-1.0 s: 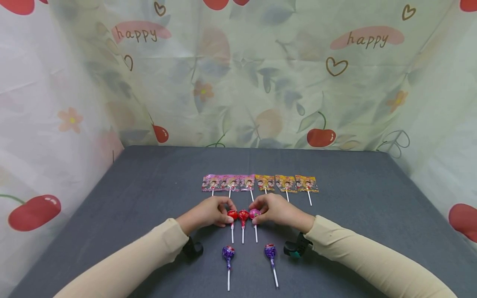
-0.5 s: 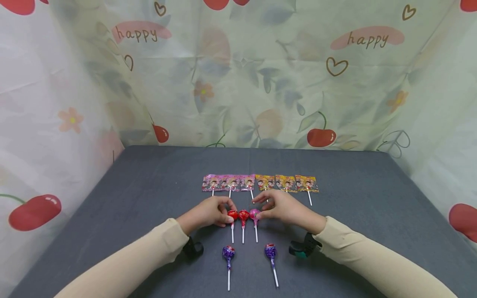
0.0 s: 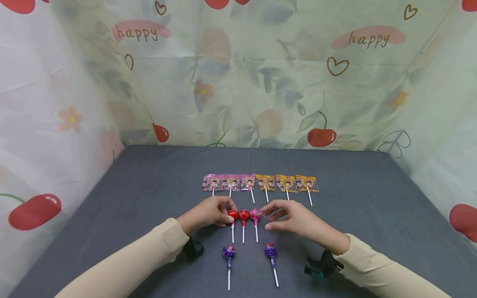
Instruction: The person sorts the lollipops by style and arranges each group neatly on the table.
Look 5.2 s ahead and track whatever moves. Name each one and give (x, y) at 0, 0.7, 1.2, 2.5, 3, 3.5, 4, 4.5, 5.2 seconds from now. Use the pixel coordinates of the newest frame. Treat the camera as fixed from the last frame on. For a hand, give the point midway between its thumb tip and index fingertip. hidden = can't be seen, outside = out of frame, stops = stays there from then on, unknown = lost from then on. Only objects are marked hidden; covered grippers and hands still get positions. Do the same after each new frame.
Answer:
purple round lollipop: (272, 258) (272, 258) (271, 257) (268, 222) stops
right hand: (262, 217) (265, 245) (265, 245) (264, 211) (263, 212) (263, 212) (262, 212) (261, 209) (232, 236)

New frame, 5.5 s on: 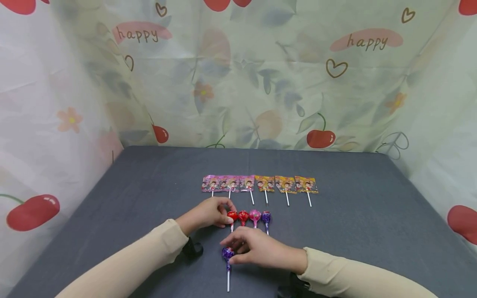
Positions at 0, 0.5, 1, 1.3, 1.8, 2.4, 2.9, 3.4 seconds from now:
purple round lollipop: (228, 261) (228, 263) (236, 252) (249, 233) (275, 212) (277, 220) stops
right hand: (226, 249) (226, 252) (234, 242) (247, 222) (273, 202) (274, 209) stops

